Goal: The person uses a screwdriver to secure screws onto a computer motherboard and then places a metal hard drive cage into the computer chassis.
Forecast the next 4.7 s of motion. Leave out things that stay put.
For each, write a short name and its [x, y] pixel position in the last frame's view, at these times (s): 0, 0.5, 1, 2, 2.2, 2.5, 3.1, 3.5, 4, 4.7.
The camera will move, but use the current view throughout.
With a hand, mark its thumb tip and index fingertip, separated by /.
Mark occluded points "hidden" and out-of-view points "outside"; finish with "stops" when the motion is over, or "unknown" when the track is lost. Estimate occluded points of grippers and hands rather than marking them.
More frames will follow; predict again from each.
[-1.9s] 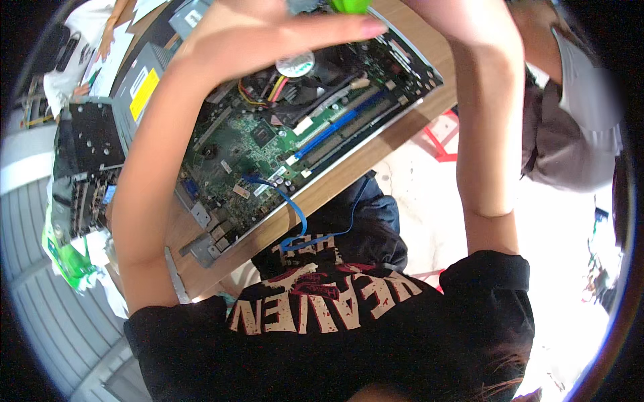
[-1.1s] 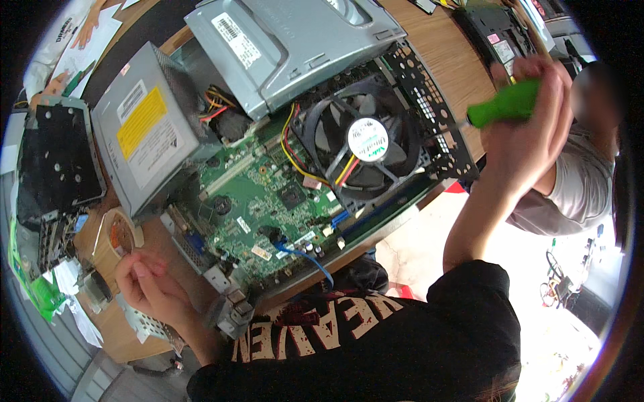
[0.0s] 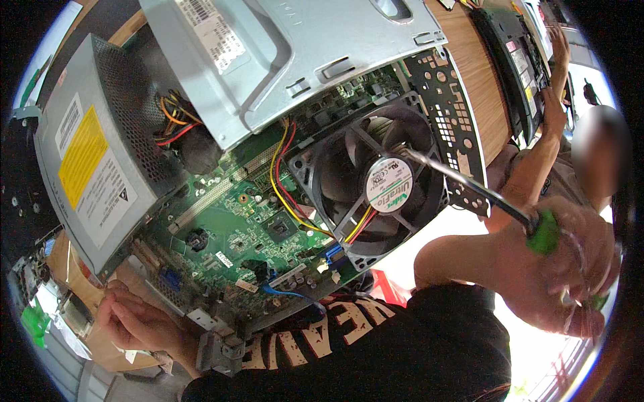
green-handled screwdriver: [533, 226] [552, 260] [541, 243] [558, 245] [550, 249] [520, 264] [439, 303] [491, 292] [486, 305] [525, 255]
open computer chassis with motherboard: [267, 161] [267, 161] [267, 161] [267, 161] [267, 161] [267, 161] [247, 239] [254, 184] [247, 198] [229, 262]
left hand: [112, 308]/[108, 295] [107, 291]/[106, 281] [112, 294]/[113, 284] [102, 289]/[101, 281] [101, 285]/[101, 273] [113, 290]/[115, 280] [148, 348]/[123, 309] [161, 382]/[140, 339] [167, 371]/[145, 340] [173, 370]/[145, 339]

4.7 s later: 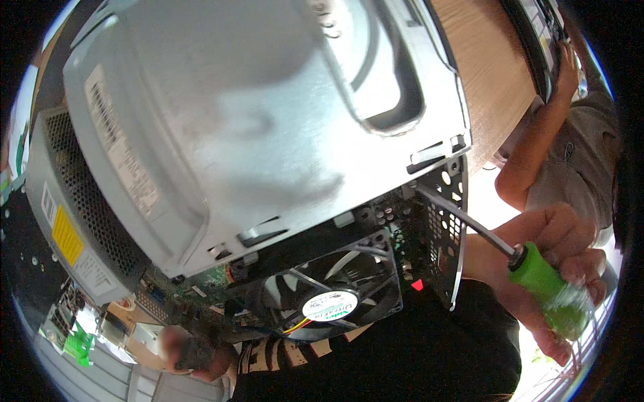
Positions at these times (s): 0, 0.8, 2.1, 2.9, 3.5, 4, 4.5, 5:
green-handled screwdriver: [527, 264] [501, 236] [540, 307] [534, 331] [506, 324] [504, 271] [460, 282] [394, 293]
open computer chassis with motherboard: [223, 266] [203, 270] [163, 265] [157, 219] [178, 198] [216, 199] [222, 168] [201, 201]
left hand: [189, 367]/[165, 344] [179, 365]/[160, 341] [179, 363]/[167, 340] [174, 360]/[163, 338] [167, 355]/[160, 336] [187, 341]/[181, 334] [271, 310]/[224, 329] [266, 337]/[226, 336]
right hand: [519, 381]/[573, 304] [563, 344]/[576, 260] outside/[549, 385] unknown

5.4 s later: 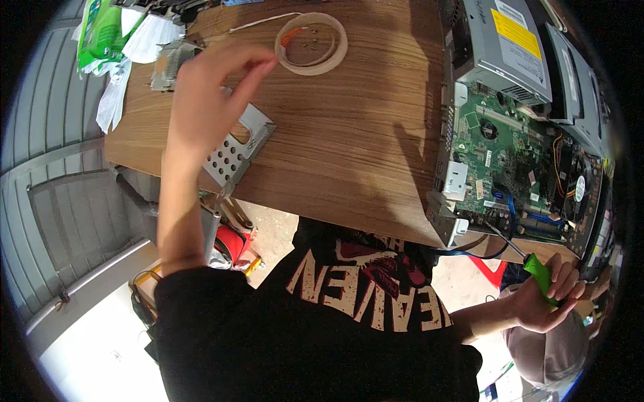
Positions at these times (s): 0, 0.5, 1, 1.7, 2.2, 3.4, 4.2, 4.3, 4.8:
green-handled screwdriver: [533, 266] [535, 284] [539, 275] [532, 279] [535, 271] [533, 268] stops
left hand: [274, 67]/[274, 58] [303, 38]/[306, 31] [320, 121]/[324, 105] [293, 41]/[295, 34] [295, 51]/[297, 43] [289, 29]/[301, 13] [304, 37]/[304, 30] [304, 37]/[304, 29] [303, 31]/[304, 25]
right hand: [572, 301]/[566, 301] [563, 325]/[563, 322] [570, 303]/[576, 293] [567, 309]/[570, 306] [572, 299]/[575, 296] [564, 292]/[567, 291] [560, 294]/[568, 284] [560, 293]/[568, 284] [563, 293]/[565, 292]

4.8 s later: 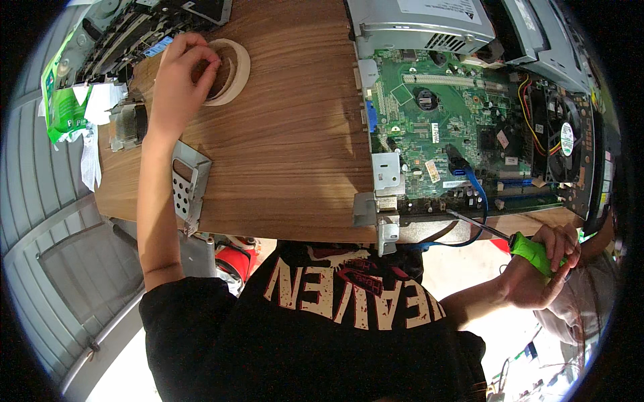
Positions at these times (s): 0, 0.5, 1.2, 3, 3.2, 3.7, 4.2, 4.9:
green-handled screwdriver: [522, 245] [515, 244] [512, 243] hidden [522, 243] [519, 244] [513, 249] [557, 134]
small metal screw: hidden hidden [269, 106] [477, 99] [480, 101] [483, 100] [475, 96] hidden
left hand: [212, 62]/[211, 56] [209, 62]/[209, 55] [259, 101]/[260, 94] [472, 98]/[476, 92] [473, 98]/[478, 92] [467, 97]/[481, 95] [461, 99]/[470, 86] unknown
right hand: [564, 273]/[568, 267] [562, 277]/[566, 270] [547, 284]/[559, 265] unknown

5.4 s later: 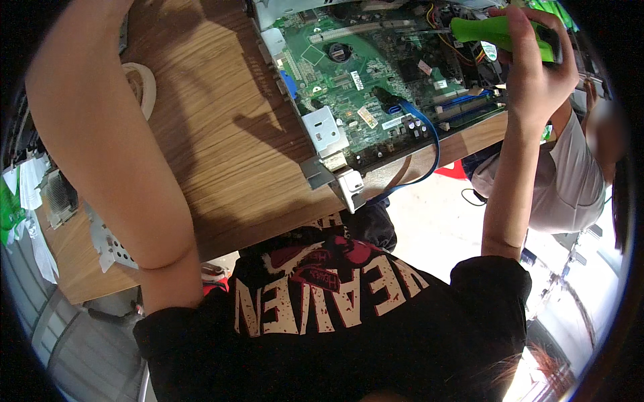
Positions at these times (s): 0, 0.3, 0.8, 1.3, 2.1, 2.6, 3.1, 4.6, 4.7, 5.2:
green-handled screwdriver: [468, 30] [474, 31] [471, 31] [472, 33] [467, 32] [484, 48] hidden outside outside outside
right hand: [509, 9]/[517, 17] [524, 18]/[522, 14] [519, 15]/[519, 10] [519, 19]/[520, 12] [520, 12]/[523, 17] [513, 15]/[517, 17] unknown

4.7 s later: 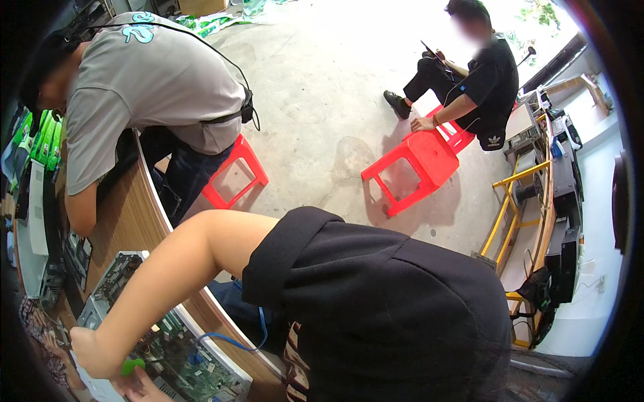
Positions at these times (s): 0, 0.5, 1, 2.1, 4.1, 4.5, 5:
green-handled screwdriver: [131, 366] [134, 376] [137, 383] [132, 375] hidden hidden [139, 361]
left hand: [133, 364]/[129, 367] [139, 376]/[123, 367] [141, 379]/[122, 371] [140, 366]/[123, 364] [135, 374]/[116, 365] outside outside
right hand: [116, 374]/[107, 361] [127, 392]/[116, 378] [130, 392]/[120, 384] [125, 388]/[105, 383] [131, 359]/[109, 360] [140, 365]/[119, 365] [134, 364]/[116, 359]

